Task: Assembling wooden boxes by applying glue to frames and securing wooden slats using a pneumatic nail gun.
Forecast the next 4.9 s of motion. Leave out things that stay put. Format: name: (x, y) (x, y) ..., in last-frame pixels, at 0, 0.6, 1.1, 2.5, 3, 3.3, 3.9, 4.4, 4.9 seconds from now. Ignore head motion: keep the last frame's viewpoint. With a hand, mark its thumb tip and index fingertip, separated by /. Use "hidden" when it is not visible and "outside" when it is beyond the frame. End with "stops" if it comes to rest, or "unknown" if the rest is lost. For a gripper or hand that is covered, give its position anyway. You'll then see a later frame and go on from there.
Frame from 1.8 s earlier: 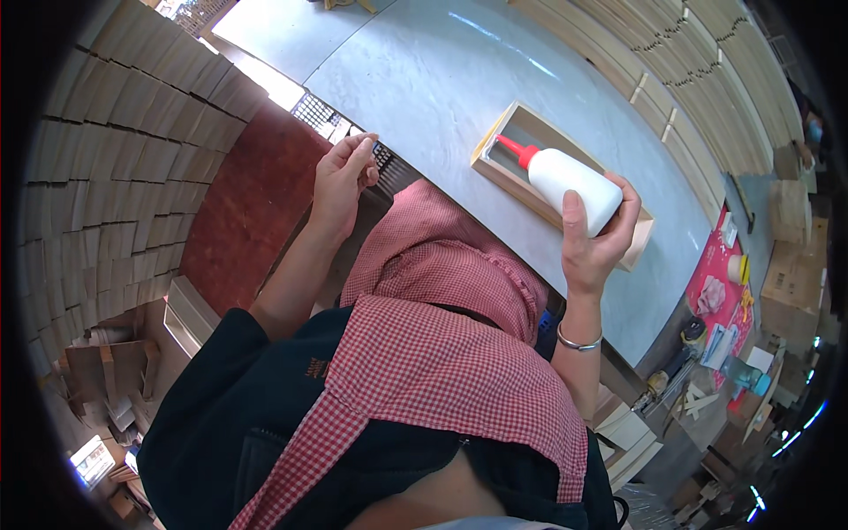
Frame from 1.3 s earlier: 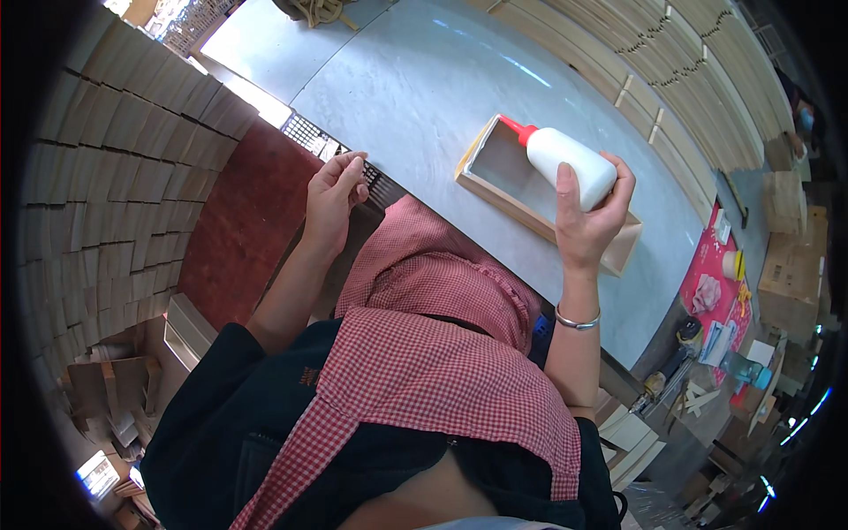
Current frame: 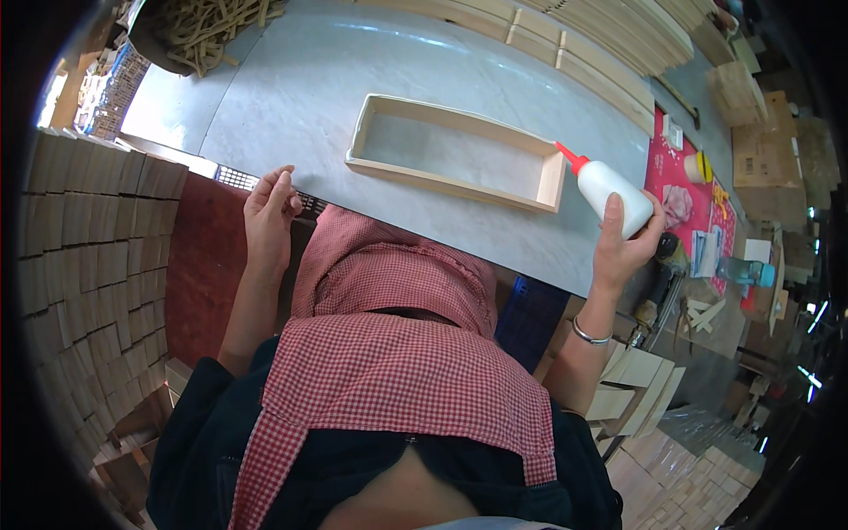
white glue bottle with red nozzle: (611, 195) (616, 248) (447, 201) (610, 265) (685, 182) (670, 165) stops
thin rectangular wooden panel: hidden hidden hidden hidden hidden hidden (652, 397) (604, 427) (460, 145)
left hand: (284, 177)/(293, 169) (288, 177)/(296, 168) (298, 191)/(303, 182) (311, 181)/(317, 173) (300, 185)/(303, 181) (284, 175)/(288, 170) (282, 150)/(285, 147) (302, 163)/(306, 151) (355, 181)/(348, 160)
right hand: (612, 197)/(639, 194) (622, 251)/(647, 242) (472, 203)/(505, 171) (617, 269)/(641, 259) (674, 187)/(685, 202) (674, 167)/(677, 178) (648, 379)/(648, 393) (621, 405)/(611, 412) (519, 209)/(521, 125)

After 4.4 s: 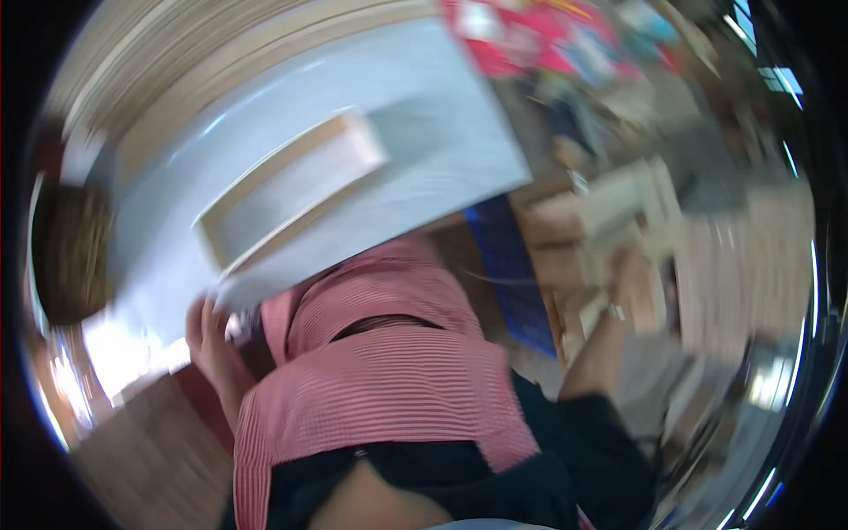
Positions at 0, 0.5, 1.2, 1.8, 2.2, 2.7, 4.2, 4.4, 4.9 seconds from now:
thin rectangular wooden panel: (633, 272) (283, 188) (276, 193) (269, 203) (290, 190) (290, 190) (288, 188) (288, 188) (295, 184)
yellow pneumatic nail gun: (562, 117) (562, 117) (562, 117) (562, 117) (562, 117) (562, 117) (447, 152) (445, 155) (454, 156)
left hand: (208, 305)/(206, 292) (246, 283)/(231, 274) (237, 276)/(226, 271) (230, 284)/(223, 279) (227, 285)/(220, 279) (226, 291)/(215, 282) (363, 172)/(339, 134) (362, 173)/(340, 134) (256, 252)/(231, 217)
right hand: (631, 243)/(630, 254) (350, 197)/(288, 141) (328, 190)/(270, 151) (325, 181)/(275, 146) (412, 165)/(408, 159) (403, 168)/(403, 167) (464, 180)/(481, 167) (458, 185)/(476, 176) (471, 184)/(486, 171)

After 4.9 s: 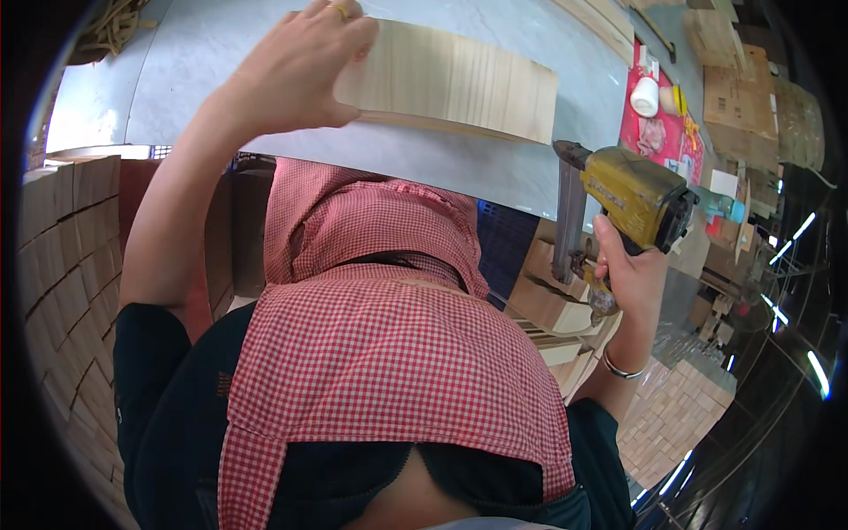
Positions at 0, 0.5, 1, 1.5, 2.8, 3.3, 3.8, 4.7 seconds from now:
rectangular wooden box frame: (424, 90) (466, 101) (478, 102) (472, 84) (418, 51) (426, 67) (426, 74) (427, 51)
thin rectangular wooden panel: (431, 76) (472, 88) (479, 89) (479, 76) (428, 43) (438, 54) (438, 62) (429, 44)
yellow pneumatic nail gun: (625, 201) (604, 180) (598, 176) (531, 160) (571, 192) (544, 191) (573, 166) (615, 173)
left hand: (347, 105)/(359, 50) (407, 101)/(431, 50) (406, 109)/(430, 59) (381, 121)/(394, 68) outside outside outside (428, 59)/outside
right hand: (600, 219)/(609, 217) (580, 205)/(591, 197) (574, 201)/(582, 210) (509, 208)/(531, 171) (558, 227)/(574, 200) (528, 228)/(547, 195) (555, 205)/(576, 167) (590, 205)/(602, 193)

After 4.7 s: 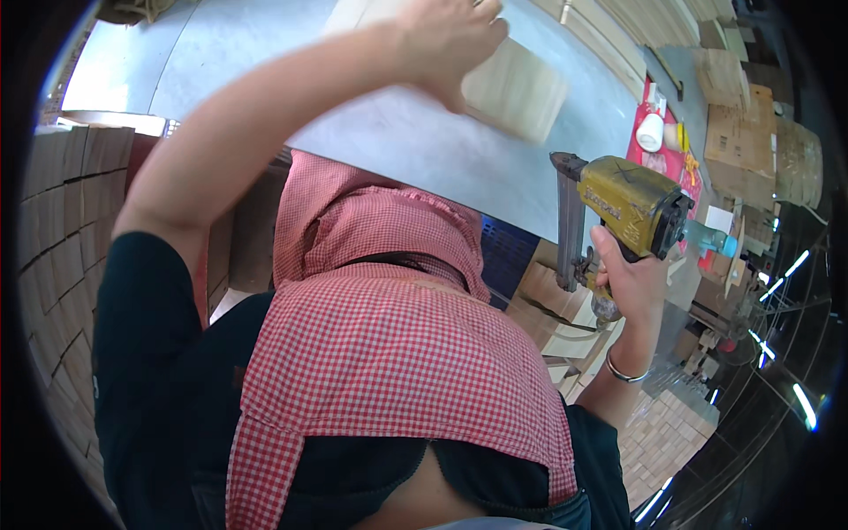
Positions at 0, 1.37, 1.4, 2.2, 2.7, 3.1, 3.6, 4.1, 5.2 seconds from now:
rectangular wooden box frame: (466, 73) (455, 89) (453, 89) (415, 83) (413, 73) (405, 69) (382, 58) (384, 54) (194, 134)
thin rectangular wooden panel: (470, 66) (464, 86) (463, 86) (448, 77) (450, 65) (445, 63) (427, 50) (429, 46) (232, 105)
yellow pneumatic nail gun: (623, 208) (585, 169) (584, 169) (526, 166) (501, 167) (521, 171) (477, 102) (456, 86) (637, 208)
left hand: (469, 81)/(498, 27) (397, 109)/(408, 37) (397, 108)/(409, 37) (383, 138)/(363, 36) (405, 131)/(369, 35) (407, 134)/(368, 36) (408, 138)/(365, 41) (407, 135)/(364, 43) (299, 170)/(275, 154)
right hand: (597, 234)/(608, 225) (561, 200)/(572, 184) (560, 200)/(571, 183) (510, 217)/(532, 181) (482, 217)/(507, 179) (487, 227)/(513, 197) (476, 167)/(505, 125) (477, 147)/(500, 100) (621, 197)/(639, 201)

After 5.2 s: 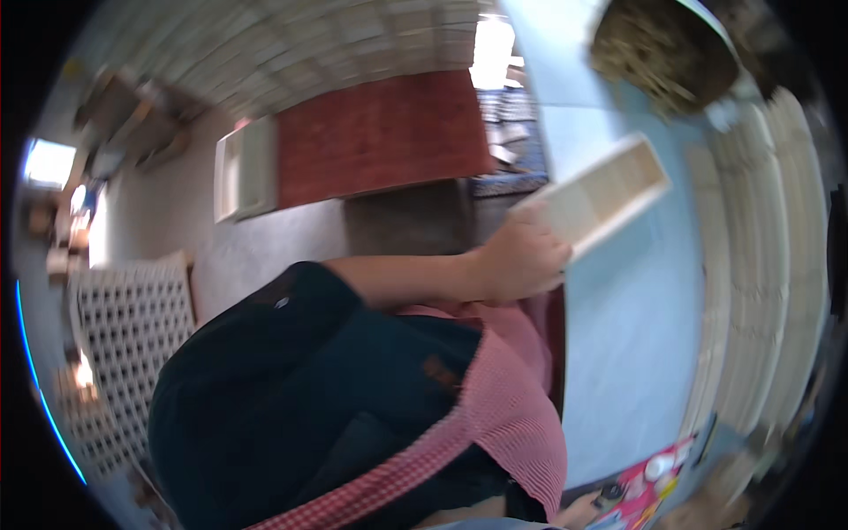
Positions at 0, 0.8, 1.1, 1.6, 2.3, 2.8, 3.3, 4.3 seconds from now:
rectangular wooden box frame: (592, 201) (282, 155) (295, 148) stops
thin rectangular wooden panel: (592, 205) (296, 161) (305, 154) hidden hidden hidden hidden hidden
notched wooden strip that folds into a frame: hidden hidden hidden (708, 298) (701, 311) (694, 329) (656, 326) (656, 332)
left hand: (554, 275)/(559, 251) (315, 192)/(309, 197) (313, 186)/(307, 192) (339, 135)/(324, 127) (691, 181)/(719, 186) (663, 188)/(661, 185) (651, 251)/(662, 237) (632, 291)/(657, 260)
right hand: (601, 486)/(606, 499) (650, 449)/(662, 456) (643, 461)/(655, 471) (674, 414)/(689, 408) (659, 429)/(669, 427) (650, 436)/(656, 439) (627, 367)/(631, 362) (628, 342)/(639, 347)

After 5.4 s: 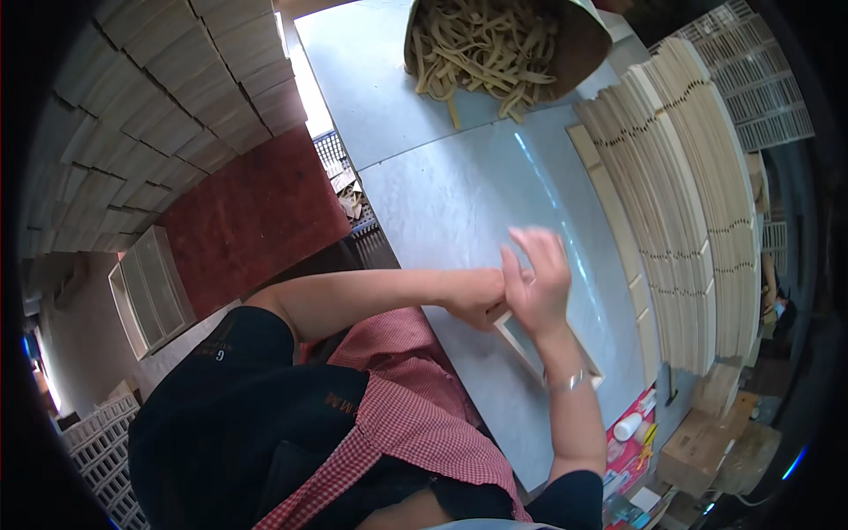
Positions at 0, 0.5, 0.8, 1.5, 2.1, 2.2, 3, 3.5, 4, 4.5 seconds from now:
notched wooden strip that folds into a frame: (546, 347) (538, 339) (541, 370) (540, 364) (537, 352) (537, 352) (556, 377) (551, 358) (547, 358) (541, 355)
tan rubber band: hidden (474, 138) (629, 286) (521, 293) (519, 370) (524, 375) (548, 378) (532, 371) (564, 344) (561, 340)
left hand: (484, 325)/(517, 302) (492, 327)/(530, 288) (483, 342)/(526, 299) (469, 334)/(527, 277) (467, 327)/(520, 277) (463, 326)/(516, 273) (519, 331)/(511, 300) (541, 300)/(528, 294) (551, 277)/(533, 280) (501, 285)/(508, 272)
right hand: (503, 254)/(510, 231) (491, 167)/(497, 172) (613, 283)/(615, 293) (526, 302)/(529, 306) (520, 414)/(523, 408) (534, 425)/(538, 418) (602, 424)/(619, 409) (605, 402)/(588, 399) (594, 388)/(581, 405) (626, 411)/(629, 424)

